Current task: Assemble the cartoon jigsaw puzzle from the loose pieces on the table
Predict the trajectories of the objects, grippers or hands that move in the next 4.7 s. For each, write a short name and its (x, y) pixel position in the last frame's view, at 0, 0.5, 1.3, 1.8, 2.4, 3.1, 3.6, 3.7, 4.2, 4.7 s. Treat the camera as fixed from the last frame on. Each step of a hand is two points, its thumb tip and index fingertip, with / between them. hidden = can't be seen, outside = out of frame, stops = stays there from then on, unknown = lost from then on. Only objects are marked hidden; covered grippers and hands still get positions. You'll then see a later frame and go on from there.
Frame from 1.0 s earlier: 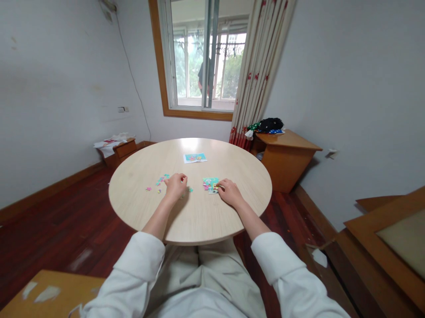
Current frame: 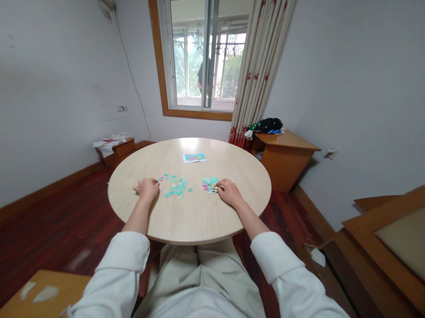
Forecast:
teal puzzle piece: (157, 183) (158, 182) (158, 181) (161, 174) (183, 172) (198, 182) stops
left hand: (158, 183)/(159, 183) (159, 183)/(157, 185) (157, 183)/(158, 183) (160, 174)/(161, 173) (184, 172)/(183, 172) (196, 181)/(198, 181) stops

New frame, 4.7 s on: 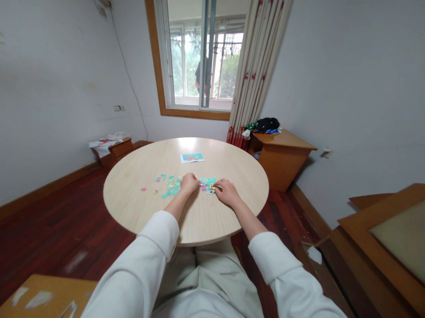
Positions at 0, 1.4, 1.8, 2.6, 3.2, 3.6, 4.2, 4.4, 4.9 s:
left hand: (197, 182)/(197, 182) (199, 185)/(201, 188) (201, 185)/(202, 182) (197, 186)/(200, 184) (191, 184)/(195, 178) (172, 173)/(174, 172) (139, 174)/(145, 177) (139, 175)/(143, 175) (155, 177)/(157, 179)

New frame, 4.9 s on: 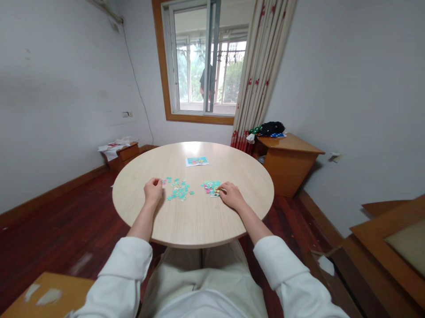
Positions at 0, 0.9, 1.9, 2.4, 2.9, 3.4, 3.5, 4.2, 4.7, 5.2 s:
pink and teal puzzle piece: hidden (179, 186) (179, 183) (198, 186) (205, 190) stops
left hand: (160, 181)/(162, 182) (178, 187)/(178, 188) (177, 186)/(179, 184) (200, 185)/(199, 186) (207, 192)/(207, 192) (210, 192)/(208, 193) (210, 192)/(208, 193) (209, 193)/(207, 195) stops

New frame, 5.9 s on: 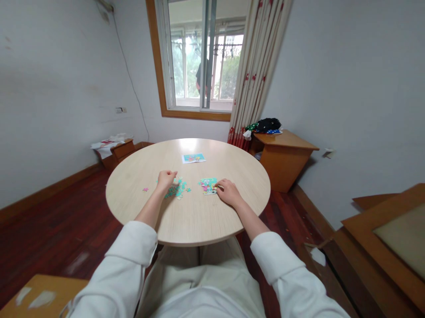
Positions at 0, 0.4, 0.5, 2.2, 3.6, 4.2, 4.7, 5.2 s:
pink puzzle piece: (145, 189) hidden hidden (145, 189) (196, 188) (198, 189) stops
left hand: (176, 172)/(173, 178) (154, 168)/(153, 172) (148, 168)/(146, 171) (148, 191)/(142, 191) (200, 187)/(196, 186) (200, 190)/(200, 190) stops

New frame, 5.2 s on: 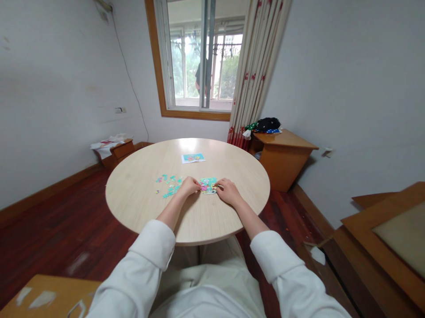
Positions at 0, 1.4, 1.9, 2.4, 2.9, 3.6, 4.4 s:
pink and blue puzzle piece: (159, 179) (159, 179) (161, 180) (162, 180) (161, 180) (162, 180) (181, 179)
left hand: (201, 189)/(201, 190) (193, 178)/(188, 181) (159, 181)/(160, 182) (161, 183)/(161, 180) (159, 184)/(161, 183) (162, 184)/(162, 184) (183, 184)/(184, 180)

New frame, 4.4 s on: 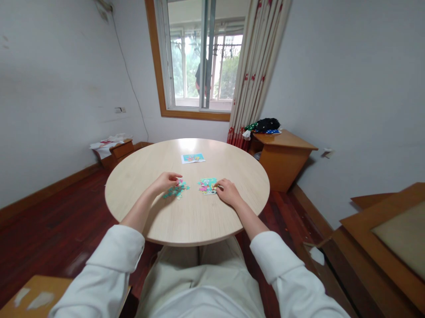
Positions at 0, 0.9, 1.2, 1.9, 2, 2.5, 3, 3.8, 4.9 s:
pink and blue puzzle piece: (180, 179) (198, 186) stops
left hand: (181, 184)/(183, 180) (196, 186)/(199, 186) (195, 185)/(199, 186) (196, 185)/(200, 185) stops

